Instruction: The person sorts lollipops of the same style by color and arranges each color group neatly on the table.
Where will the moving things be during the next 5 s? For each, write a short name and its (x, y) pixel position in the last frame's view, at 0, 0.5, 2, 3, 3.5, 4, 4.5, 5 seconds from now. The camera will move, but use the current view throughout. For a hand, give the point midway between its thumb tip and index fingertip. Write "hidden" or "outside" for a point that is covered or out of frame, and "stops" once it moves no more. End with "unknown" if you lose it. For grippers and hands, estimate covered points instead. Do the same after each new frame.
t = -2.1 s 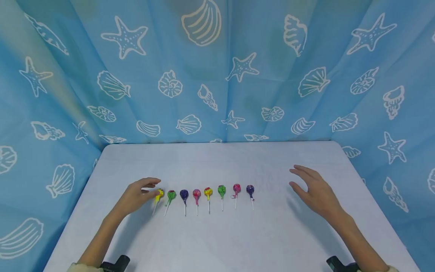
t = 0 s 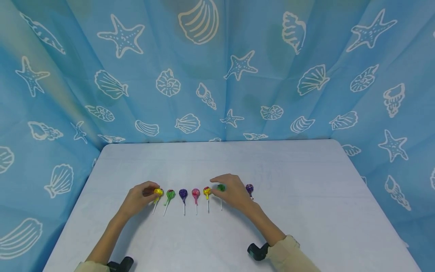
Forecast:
yellow lollipop: (158, 194) (158, 192) (172, 163) stops
yellow lollipop with red top: (207, 193) (207, 193) (207, 190) (195, 167) (188, 163) (182, 164) stops
left hand: (165, 189) (165, 187) (177, 159) stops
right hand: (214, 184) (211, 186) (211, 185) (200, 163) (192, 158) (187, 160) stops

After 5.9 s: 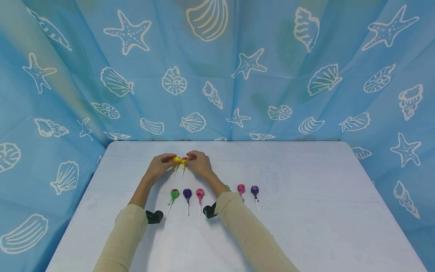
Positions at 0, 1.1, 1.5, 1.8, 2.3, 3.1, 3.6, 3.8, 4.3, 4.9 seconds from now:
left hand: (182, 158) (176, 158) (175, 166) (177, 175) (179, 186) (180, 191) (180, 191) (179, 190) (176, 184) (176, 182)
right hand: (191, 158) (195, 160) (199, 162) (209, 165) (224, 177) (229, 186) (228, 187) (228, 187) (227, 188) (222, 183)

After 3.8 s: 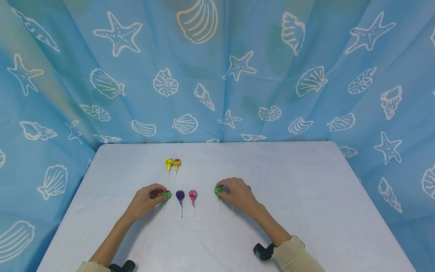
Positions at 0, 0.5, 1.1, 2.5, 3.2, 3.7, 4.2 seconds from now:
green lollipop: (218, 192) (218, 192) (212, 187) (176, 186) stops
right hand: (220, 188) (220, 189) (215, 184) (180, 181) stops

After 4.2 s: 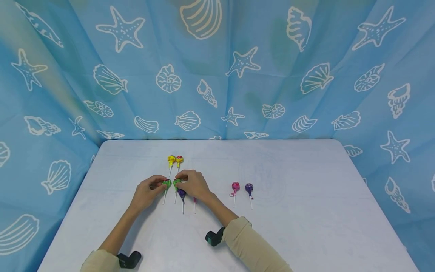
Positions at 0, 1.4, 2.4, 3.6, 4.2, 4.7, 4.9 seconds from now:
left hand: (172, 180) (172, 180) (170, 177) (187, 191) stops
right hand: (180, 179) (181, 179) (188, 174) (246, 177) (251, 182) stops

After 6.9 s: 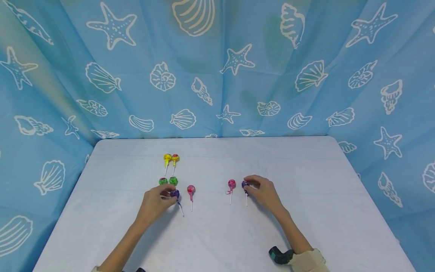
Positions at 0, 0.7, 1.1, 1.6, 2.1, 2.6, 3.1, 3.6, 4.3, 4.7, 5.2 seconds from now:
dark purple lollipop: (175, 196) (157, 206) stops
purple lollipop: (245, 186) (245, 186) (245, 186) (236, 182) (201, 195) (177, 207) (172, 212) (170, 213) stops
left hand: (181, 192) (164, 202) stops
right hand: (247, 181) (247, 182) (247, 182) (238, 177) (205, 191) (183, 202) (177, 206) stops

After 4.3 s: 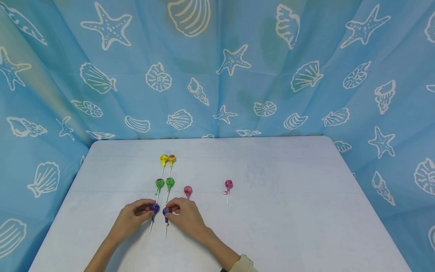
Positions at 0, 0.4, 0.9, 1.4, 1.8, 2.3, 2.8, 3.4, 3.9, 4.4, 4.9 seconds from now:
light pink lollipop: (188, 192) (188, 192) (188, 192) (188, 192) (188, 192) (188, 192) (188, 192) (189, 191) (192, 191) (191, 175) (188, 164)
left hand: (160, 204) (161, 204) (161, 204) (158, 199) (164, 194) (180, 189) (190, 187) (195, 188) (198, 187) (196, 171) (193, 159)
right hand: (172, 207) (172, 207) (173, 206) (184, 196) (205, 185) (225, 180) (231, 180) stops

